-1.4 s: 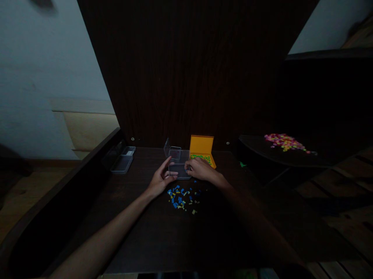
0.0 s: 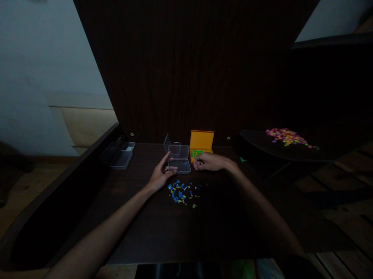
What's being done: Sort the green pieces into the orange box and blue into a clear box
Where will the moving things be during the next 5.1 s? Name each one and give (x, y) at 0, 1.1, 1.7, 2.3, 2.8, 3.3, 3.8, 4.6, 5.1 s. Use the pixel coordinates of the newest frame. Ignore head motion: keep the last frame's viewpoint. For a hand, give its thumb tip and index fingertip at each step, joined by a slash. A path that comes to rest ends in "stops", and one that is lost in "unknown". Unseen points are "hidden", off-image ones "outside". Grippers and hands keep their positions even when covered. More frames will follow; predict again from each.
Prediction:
right hand: (197, 170)/(195, 171) (200, 165)/(199, 166) (197, 188)/(198, 186) (201, 192)/(198, 186) (201, 185)/(200, 187) (201, 182)/(201, 183) (200, 182)/(200, 184) (201, 193)/(199, 188) (202, 190)/(200, 188)

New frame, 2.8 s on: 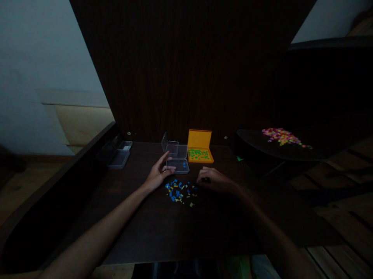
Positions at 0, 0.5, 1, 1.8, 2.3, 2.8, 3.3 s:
right hand: (198, 184)/(197, 186) (198, 181)/(198, 182) (198, 181)/(197, 183) (198, 192)/(196, 187) (200, 189)/(198, 187) (198, 187)/(197, 185) (198, 186)/(199, 183)

